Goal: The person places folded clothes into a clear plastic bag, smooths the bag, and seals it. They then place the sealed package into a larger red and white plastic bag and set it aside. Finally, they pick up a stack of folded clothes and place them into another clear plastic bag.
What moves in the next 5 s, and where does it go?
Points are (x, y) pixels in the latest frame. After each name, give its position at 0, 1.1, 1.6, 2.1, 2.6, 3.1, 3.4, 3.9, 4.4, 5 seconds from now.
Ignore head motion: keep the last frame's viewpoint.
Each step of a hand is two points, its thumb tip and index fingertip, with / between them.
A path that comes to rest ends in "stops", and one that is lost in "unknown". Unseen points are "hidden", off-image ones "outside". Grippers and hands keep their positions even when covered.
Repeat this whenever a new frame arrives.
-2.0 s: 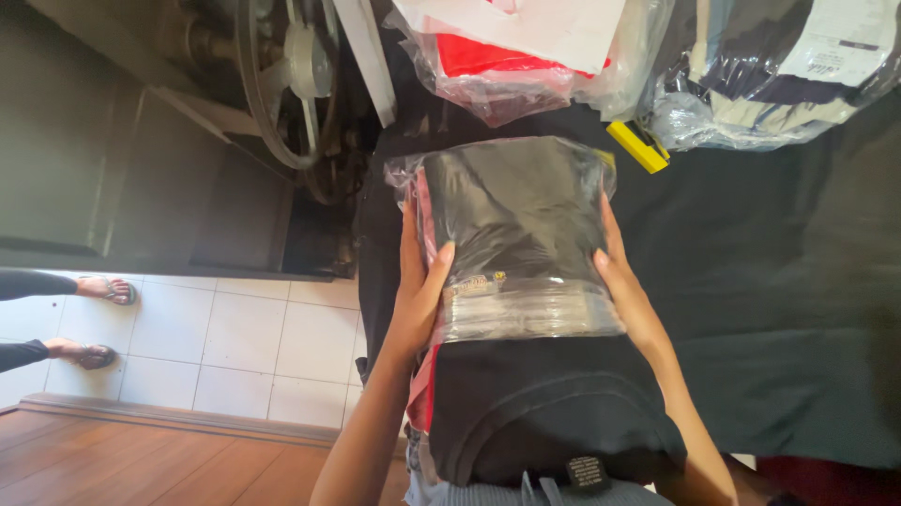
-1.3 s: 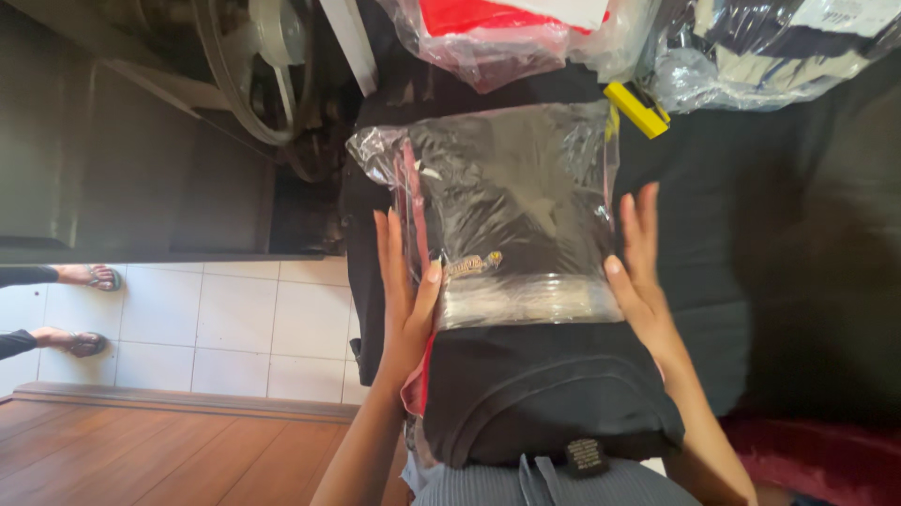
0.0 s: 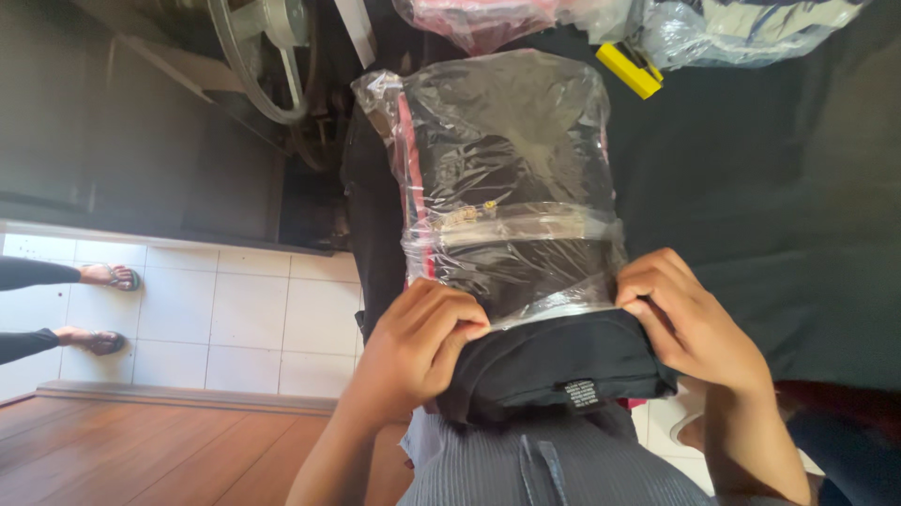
stack of folded shirts with black top: (528, 274) (533, 248) (550, 203) (528, 200) (524, 193) (528, 184) (531, 184) (529, 189) (523, 185) (542, 197)
clear plastic bag: (507, 190) (520, 167) (540, 133) (520, 125) (513, 122) (520, 108) (518, 101) (522, 120) (517, 126) (534, 137)
left hand: (477, 328)/(475, 321) (476, 346)/(441, 267) (422, 290)/(424, 245) (425, 236)/(423, 226) (445, 239)/(446, 220) (459, 238)/(457, 215) (468, 208)/(460, 191) (462, 220)/(464, 216) (472, 264)/(468, 254) (438, 239)/(439, 221)
right hand: (623, 306)/(623, 297) (638, 377)/(634, 299) (696, 288)/(671, 237) (637, 225)/(635, 212) (647, 234)/(644, 205) (630, 231)/(630, 210) (632, 205)/(633, 196) (608, 236)/(621, 219) (530, 277)/(525, 246) (479, 265)/(481, 246)

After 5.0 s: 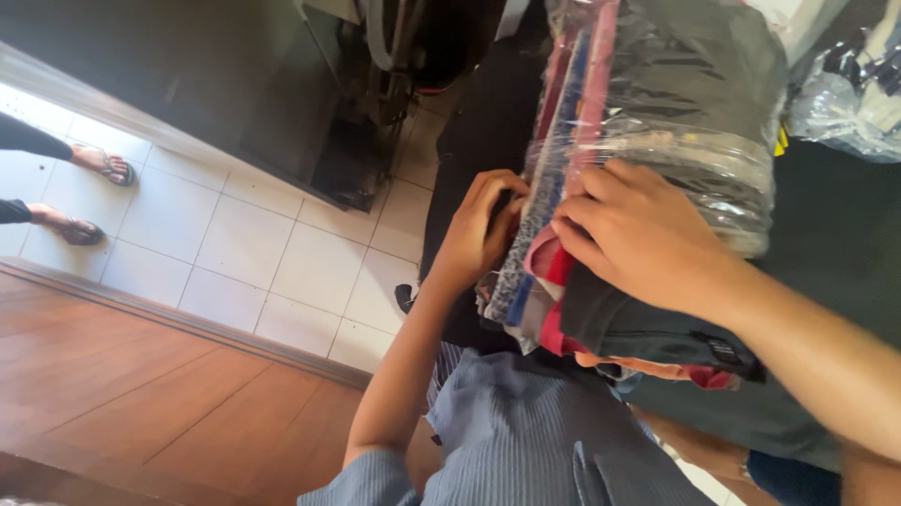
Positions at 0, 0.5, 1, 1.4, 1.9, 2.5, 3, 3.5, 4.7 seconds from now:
stack of folded shirts with black top: (641, 190) (650, 191) (642, 175) (629, 185) (626, 176) (607, 174) (595, 181) (568, 169) (525, 158)
clear plastic bag: (655, 126) (659, 132) (655, 118) (639, 117) (641, 103) (622, 110) (612, 119) (583, 107) (551, 93)
left hand: (513, 206)/(520, 188) (508, 243)/(514, 231) (544, 251)/(537, 237) (578, 252)/(574, 232) (602, 262)/(604, 216) (627, 282)/(612, 229) (572, 283)/(589, 232) (658, 275)/(669, 224) (572, 243)/(602, 244)
right hand: (561, 239)/(566, 221) (526, 257)/(537, 246) (643, 273)/(636, 247) (733, 256)/(735, 239) (706, 217)/(720, 205) (689, 254)/(694, 242) (653, 270)/(663, 239) (625, 242)/(623, 226) (586, 236)/(584, 218)

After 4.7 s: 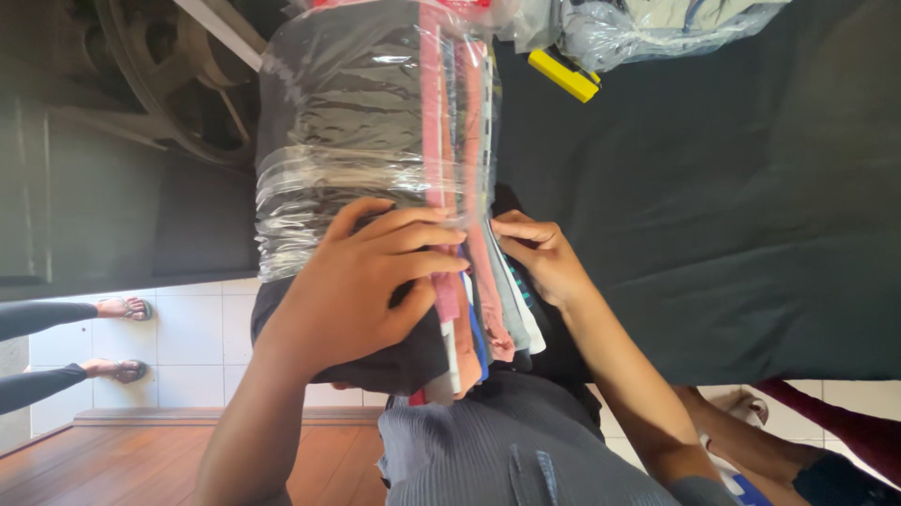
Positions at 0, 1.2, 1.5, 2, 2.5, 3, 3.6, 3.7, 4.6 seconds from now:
stack of folded shirts with black top: (383, 204) (392, 203) (392, 198) (397, 207) (433, 193) (461, 184) (476, 175) (478, 174) (500, 176)
clear plastic bag: (377, 136) (381, 128) (384, 128) (391, 145) (419, 125) (444, 109) (460, 105) (462, 108) (487, 125)
left hand: (427, 285)/(456, 273) (381, 254)/(374, 230) (397, 252)/(390, 241) (458, 293)/(443, 286) (371, 250)/(357, 243) (396, 232)/(382, 208) (417, 197)/(411, 193) (415, 209)/(415, 207) (403, 231)/(426, 241)
right hand: (496, 240)/(486, 224) (494, 249)/(492, 247) (494, 257)/(492, 241) (518, 272)/(515, 266) (542, 248)/(551, 236) (558, 217)/(550, 195) (553, 219)/(560, 212) (551, 229)/(565, 222) (454, 321)/(458, 254)

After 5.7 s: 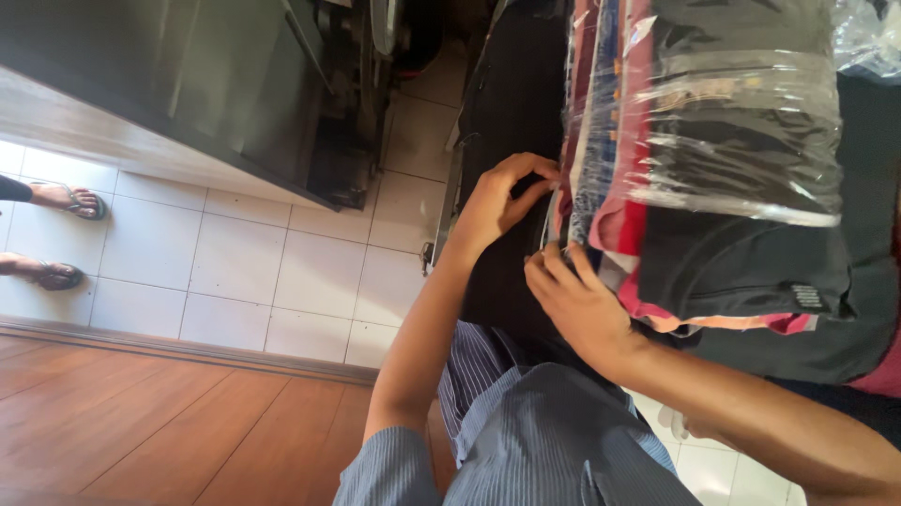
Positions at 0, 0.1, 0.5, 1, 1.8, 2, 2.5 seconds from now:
stack of folded shirts with black top: (701, 134) (713, 129) (745, 111) (729, 140) (653, 134) (638, 130) (637, 124)
clear plastic bag: (701, 87) (714, 84) (743, 69) (721, 93) (657, 68) (654, 62) (652, 57)
left hand: (548, 185)/(548, 171) (553, 180)/(552, 171) (574, 199)/(582, 191) (558, 241)/(561, 238) (551, 211)/(547, 207) (516, 190)/(518, 201) (554, 216)/(544, 199)
right hand: (554, 291)/(543, 255) (565, 289)/(555, 259) (607, 288)/(592, 257) (560, 312)/(557, 268) (749, 210)/(779, 149) (708, 221)/(743, 162) (689, 209)/(728, 153)

